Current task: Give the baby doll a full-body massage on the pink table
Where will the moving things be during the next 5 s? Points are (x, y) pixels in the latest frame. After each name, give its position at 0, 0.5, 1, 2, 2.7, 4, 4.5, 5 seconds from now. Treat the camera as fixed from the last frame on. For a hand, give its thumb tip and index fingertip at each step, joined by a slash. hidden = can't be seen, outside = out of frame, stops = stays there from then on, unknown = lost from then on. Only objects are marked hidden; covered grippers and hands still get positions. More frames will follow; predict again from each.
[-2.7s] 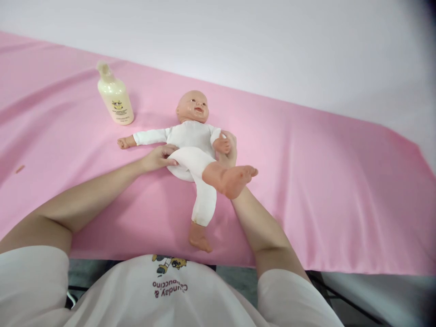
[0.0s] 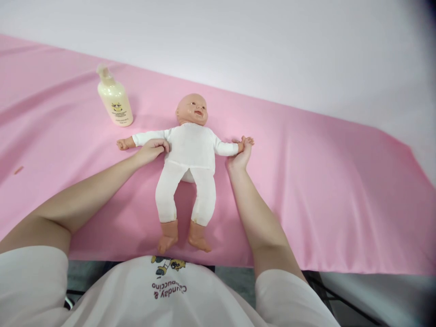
left hand: (162, 152)/(166, 153) (161, 152)/(164, 155) (161, 153)/(164, 155) (163, 152)/(164, 155) (165, 151)/(165, 141) (150, 126)/(151, 118) (153, 129)/(157, 122) (165, 142)/(163, 143)
right hand: (248, 139)/(242, 138) (249, 137)/(241, 141) (243, 138)/(240, 141) (251, 134)/(233, 134) (233, 136)/(236, 135) (240, 140)/(246, 139) (234, 142)/(261, 133) (218, 145)/(216, 137)

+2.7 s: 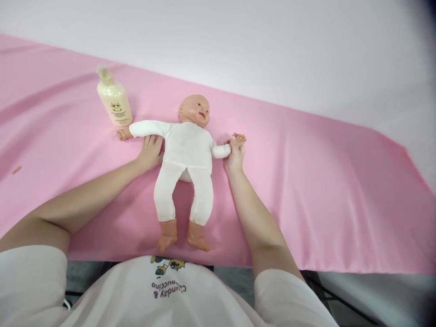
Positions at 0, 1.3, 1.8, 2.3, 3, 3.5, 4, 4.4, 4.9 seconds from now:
left hand: (164, 151)/(165, 141) (149, 126)/(150, 118) (152, 130)/(156, 123) (164, 142)/(163, 143) (124, 107)/(129, 121) (121, 107)/(122, 123) (117, 105)/(112, 123) (105, 109)/(108, 128) (169, 249)/(180, 236)
right hand: (232, 137)/(235, 135) (239, 140)/(245, 140) (233, 143)/(259, 133) (217, 146)/(215, 137) (212, 148)/(207, 147) (210, 150)/(206, 147) (208, 155)/(204, 151) (170, 246)/(160, 223) (170, 252)/(157, 232)

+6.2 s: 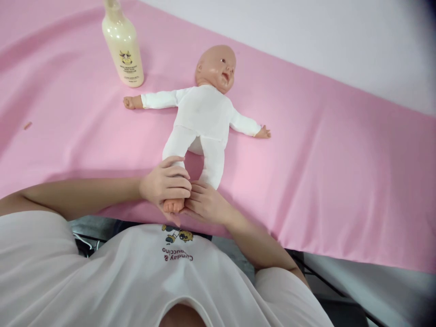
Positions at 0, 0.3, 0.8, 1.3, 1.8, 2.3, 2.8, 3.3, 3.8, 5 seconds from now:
left hand: (182, 219)/(187, 195) (184, 211)/(182, 201) (184, 213)/(176, 213) (183, 224)/(189, 206) (186, 205)/(183, 202) (184, 209)/(190, 215) (186, 218)/(192, 219) (190, 215)/(214, 209) (187, 206)/(205, 185) (187, 212)/(194, 212)
right hand: (178, 208)/(179, 205) (182, 211)/(183, 211) (180, 220)/(188, 205) (179, 205)/(188, 200) (182, 206)/(188, 204) (206, 172)/(203, 161) (208, 167)/(214, 149) (228, 169)/(228, 153) (202, 204)/(199, 192) (206, 210)/(196, 207)

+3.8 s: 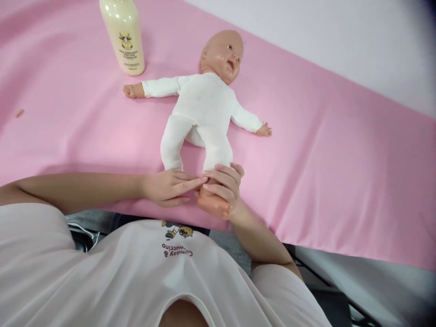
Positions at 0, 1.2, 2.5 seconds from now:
left hand: (188, 200)/(207, 179) (188, 206)/(195, 206) (185, 207)/(176, 212)
right hand: (203, 198)/(200, 187) (208, 204)/(197, 201) (195, 191)/(184, 186)

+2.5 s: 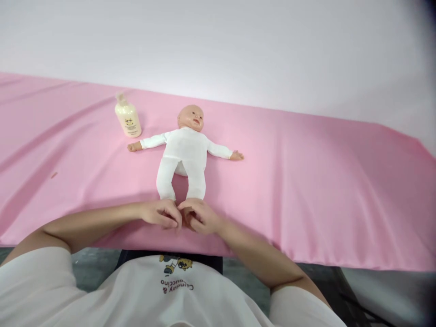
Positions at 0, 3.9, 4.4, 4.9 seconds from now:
baby doll in white outfit: (185, 154) (192, 152) (195, 154) (192, 159)
right hand: (189, 215)/(178, 210) (208, 169)/(197, 167) (203, 174)/(213, 155) (202, 180)/(206, 158)

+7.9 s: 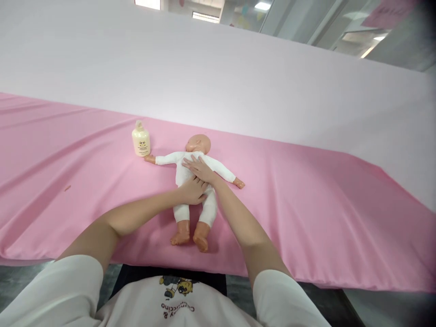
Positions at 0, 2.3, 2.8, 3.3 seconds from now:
right hand: (187, 167)/(181, 165) (200, 183)/(199, 181) unknown

